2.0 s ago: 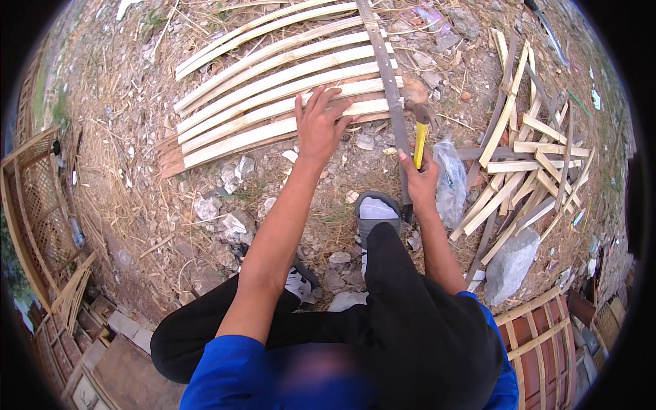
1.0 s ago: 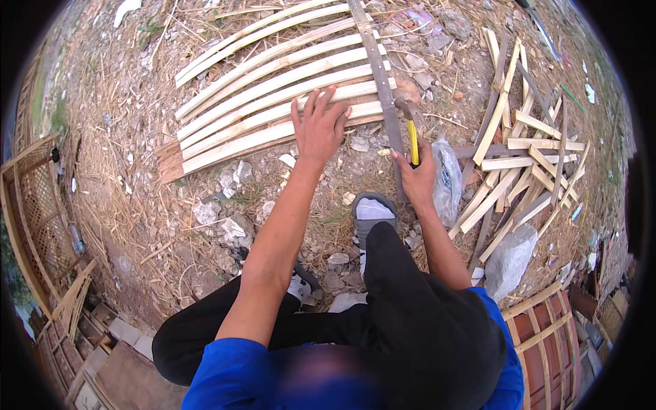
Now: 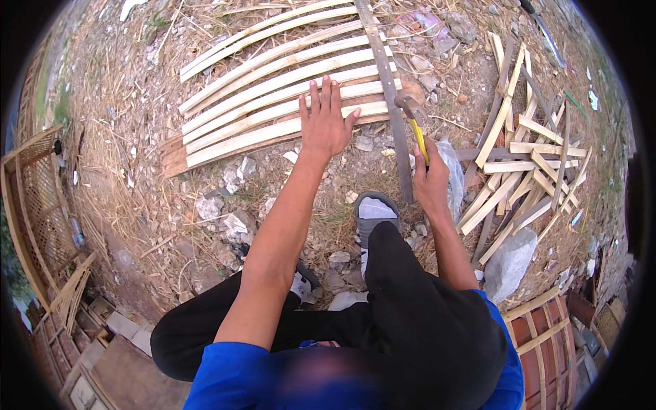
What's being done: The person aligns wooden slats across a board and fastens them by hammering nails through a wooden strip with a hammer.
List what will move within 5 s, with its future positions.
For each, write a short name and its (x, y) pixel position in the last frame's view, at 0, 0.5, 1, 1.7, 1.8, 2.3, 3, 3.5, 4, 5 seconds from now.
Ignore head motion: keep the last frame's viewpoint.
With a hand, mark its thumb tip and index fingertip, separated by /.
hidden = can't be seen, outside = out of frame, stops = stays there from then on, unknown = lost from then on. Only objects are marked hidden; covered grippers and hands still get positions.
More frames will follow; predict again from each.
claw hammer with yellow and black handle: (419, 138) (429, 138) (441, 135) (443, 136) (444, 132) (437, 131) (443, 120) (415, 138) (418, 134) (422, 132)
left hand: (357, 111)/(331, 82) (359, 108)/(349, 81) (378, 110)/(380, 91) (408, 138)/(383, 103) (411, 136)/(378, 102) (418, 139)/(375, 104) unknown
right hand: (418, 151)/(423, 138) (403, 150)/(422, 153) (418, 147)/(434, 146) (438, 146)/(442, 143) (440, 144)/(442, 140) (433, 145)/(437, 135) (440, 141)/(445, 128) (415, 156)/(422, 141) (415, 153)/(422, 138) (420, 154)/(426, 141)

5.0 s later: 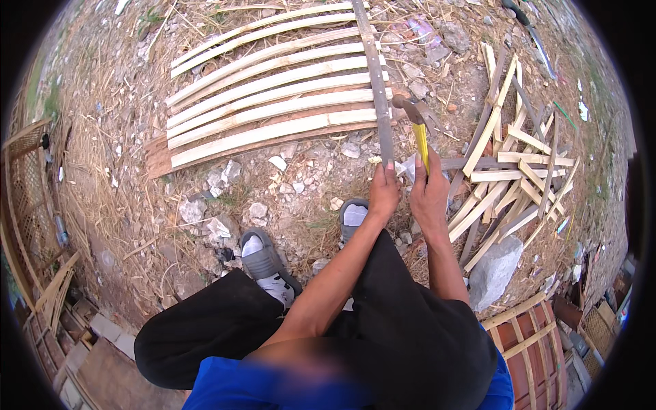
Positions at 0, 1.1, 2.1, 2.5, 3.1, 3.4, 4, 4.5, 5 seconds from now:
claw hammer with yellow and black handle: (421, 139) (524, 193) (385, 159) (395, 161) (378, 115) (366, 117) (400, 128) (402, 124) (415, 111)
dark gray wooden strip: (379, 90) (379, 97) (378, 102) (376, 101) (376, 101) (374, 99) (372, 94) (378, 102) (383, 109)
left hand: (391, 163)/(397, 170) (384, 163)/(389, 174) (376, 173)/(381, 180) (370, 177)/(375, 183) (370, 170)/(375, 179) (369, 170)/(373, 179) (363, 167)/(368, 175) (376, 164)/(380, 172) (393, 163)/(396, 176)
right hand: (418, 161)/(424, 148) (477, 181)/(476, 156) (399, 173)/(406, 159) (391, 175)/(398, 166) (365, 135)/(373, 133) (363, 133)/(372, 131) (416, 142)/(419, 134) (414, 122)/(424, 117) (424, 112)/(420, 98)

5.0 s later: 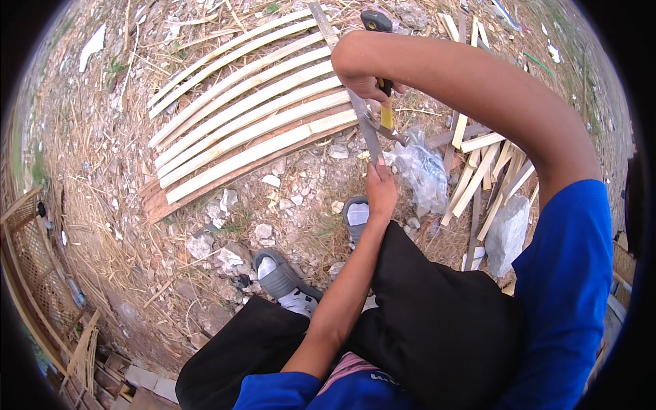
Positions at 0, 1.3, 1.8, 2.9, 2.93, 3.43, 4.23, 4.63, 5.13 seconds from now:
claw hammer with yellow and black handle: (386, 107) (358, 89) (357, 74) (333, 71) (334, 74) (327, 77) (385, 108) (391, 102) (455, 138)
dark gray wooden strip: (359, 106) (357, 100) (354, 93) (353, 96) (354, 98) (350, 94) (357, 98) (361, 97) (366, 101)
left hand: (380, 159)/(386, 171) (370, 152)/(375, 161) (366, 154)/(371, 162) (358, 150)/(363, 160) (357, 152)/(363, 161) (350, 152)/(355, 162) (372, 163)/(378, 170) (385, 160)/(390, 169) (396, 163)/(402, 176)
right hand: (394, 105)/(388, 91) (349, 67)/(331, 56) (313, 17)/(324, 25) (275, 27)/(296, 37) (274, 28)/(295, 38) (280, 11)/(297, 30) (430, 42)/(427, 64) (396, 24)/(406, 51) (444, 83)/(449, 95)

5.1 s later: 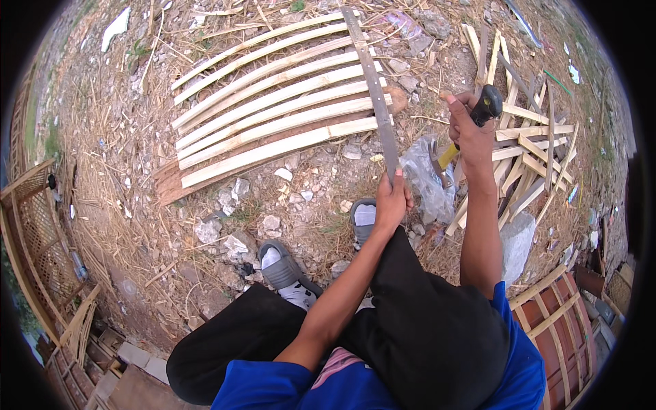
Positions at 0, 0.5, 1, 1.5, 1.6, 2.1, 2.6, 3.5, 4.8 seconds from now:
claw hammer with yellow and black handle: (452, 150) (405, 145) (430, 158) (428, 158) (434, 158) (447, 182) (416, 219) (403, 143) (473, 176)
pale wooden slat: (281, 147) (281, 147) (292, 134) (287, 133) (275, 143) stops
left hand: (397, 169)/(403, 182) (403, 159)/(407, 155) (322, 109)/(314, 93) (317, 104)/(311, 84) (315, 105)/(309, 85) (300, 112)/(294, 92) unknown
right hand: (445, 98)/(450, 110) (395, 138)/(407, 129) (391, 132)/(402, 123) (392, 133)/(402, 124) (403, 129)/(412, 120) (468, 219)/(470, 209) (422, 256)/(427, 252) (404, 178)/(410, 171) (422, 184)/(420, 184)

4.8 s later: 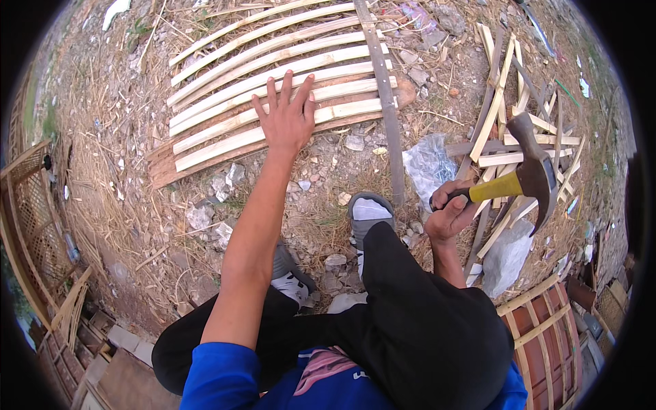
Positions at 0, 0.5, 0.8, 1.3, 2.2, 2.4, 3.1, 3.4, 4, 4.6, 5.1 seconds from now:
claw hammer with yellow and black handle: (500, 187) (420, 147) (431, 144) (428, 104) (401, 77) (383, 78) (351, 72) (335, 57) (341, 59) (335, 61) (339, 68)
left hand: (311, 98)/(311, 78) (303, 97)/(302, 76) (309, 93)/(308, 72) (288, 93)/(289, 70) (295, 87)/(295, 67) (292, 89)/(292, 69) (288, 89)/(289, 69) (289, 85)/(289, 64) (276, 91)/(276, 71) (276, 92)/(276, 73) (284, 95)/(284, 76)
right hand: (444, 189)/(440, 187) (414, 177)/(417, 173) (430, 179)/(433, 176) (484, 122)/(480, 107) (389, 30)/(396, 38) (353, 24)/(365, 40) (266, 34)/(290, 40) (259, 40)/(285, 46) outside/(328, 8) outside/(310, 11) (276, 9)/(293, 23)

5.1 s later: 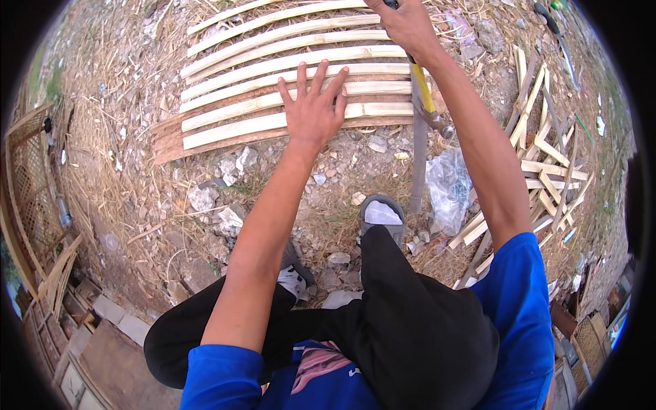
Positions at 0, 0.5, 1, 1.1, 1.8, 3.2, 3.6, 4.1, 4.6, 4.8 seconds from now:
claw hammer with yellow and black handle: (421, 82) (408, 73) (415, 69) (415, 71) (501, 139) (471, 165) (465, 167) (473, 181) (517, 131) (532, 125)
right hand: outside/(376, 14) outside/(356, 14) outside/(365, 12) outside/(370, 11) (542, 157)/(532, 156) (465, 216)/(472, 205) (467, 212)/(469, 209) (462, 222)/(461, 218) (564, 158)/(561, 147) (572, 126)/(568, 125)

